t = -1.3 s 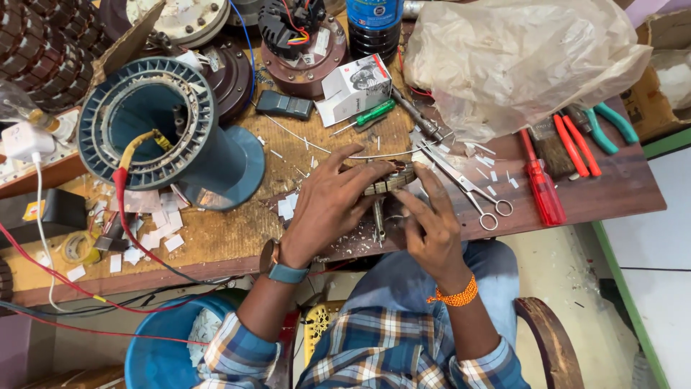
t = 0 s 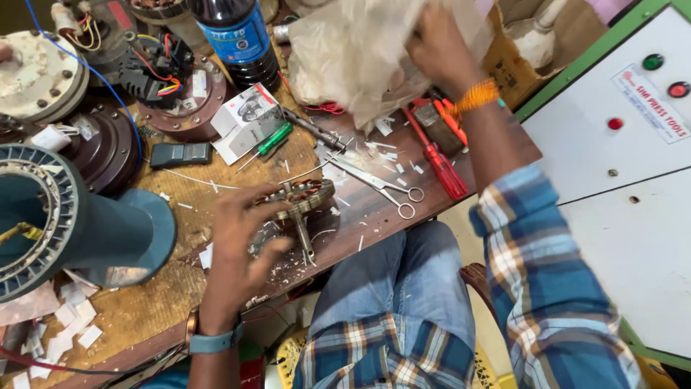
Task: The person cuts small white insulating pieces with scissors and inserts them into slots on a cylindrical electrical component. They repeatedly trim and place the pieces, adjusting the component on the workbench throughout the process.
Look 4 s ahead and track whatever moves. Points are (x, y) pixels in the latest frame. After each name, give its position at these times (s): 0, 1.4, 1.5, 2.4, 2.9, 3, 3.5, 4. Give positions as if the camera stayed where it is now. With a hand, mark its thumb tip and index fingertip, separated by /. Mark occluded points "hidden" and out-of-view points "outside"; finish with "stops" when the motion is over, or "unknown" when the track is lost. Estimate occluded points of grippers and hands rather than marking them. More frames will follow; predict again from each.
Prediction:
translucent plastic bag: (373, 54) (396, 73) (396, 75) (397, 106) stops
bunch of white insulating pieces: hidden hidden hidden (366, 187) (349, 198) stops
small white insulating piece: hidden hidden hidden hidden (382, 196) (383, 220) (358, 278) hidden
left hand: (288, 237)/(284, 203) (286, 221)/(282, 194) (287, 221)/(282, 192) (293, 256)/(279, 220) (328, 289)/(326, 272) (339, 287)/(341, 267) (351, 283)/(352, 273) (356, 298)/(360, 295)
right hand: (402, 39)/(398, 26) (399, 44)/(402, 33) (396, 49)/(399, 37) (380, 195)/(377, 194) (388, 194)/(384, 176) (390, 217)/(387, 202) (362, 284)/(360, 275) (382, 262)/(392, 257)

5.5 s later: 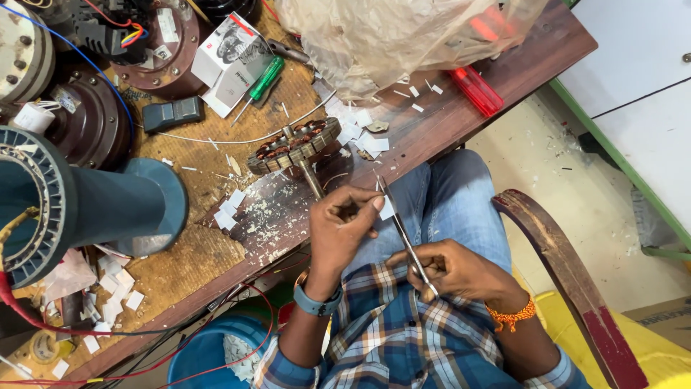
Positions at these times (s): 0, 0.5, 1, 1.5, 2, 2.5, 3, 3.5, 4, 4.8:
steel scissors: (404, 236) (403, 234) (401, 234) (395, 230) (394, 232) (400, 236) (454, 187) (450, 219) (429, 189) (379, 240)
small white insulating piece: (385, 209) (384, 208) (382, 206) (375, 205) (375, 207) (377, 210) (386, 228) (396, 231) (395, 226) (360, 215)
left hand: (378, 201)/(380, 198) (377, 200)/(377, 195) (375, 198)/(375, 195) (367, 197)/(368, 194) (367, 199)/(368, 198) (370, 199)/(371, 200) (388, 232)/(381, 193) (393, 228)/(393, 225) (376, 229)/(377, 220) (354, 211)/(356, 208)
right hand: (412, 279)/(390, 265) (422, 276)/(388, 263) (410, 283)/(387, 261) (418, 289)/(391, 263) (422, 284)/(396, 269) (429, 286)/(407, 276) (404, 230)/(402, 206) (400, 238)/(402, 227) (388, 223)/(391, 205) (403, 303)/(375, 272)

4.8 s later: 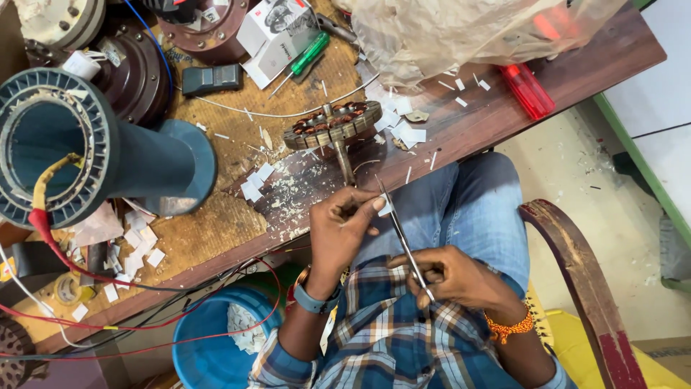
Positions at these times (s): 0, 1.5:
steel scissors: (401, 232) (422, 218)
left hand: (379, 200)/(381, 198) (369, 205)/(368, 193)
right hand: (415, 298)/(390, 264) (414, 281)/(401, 246)

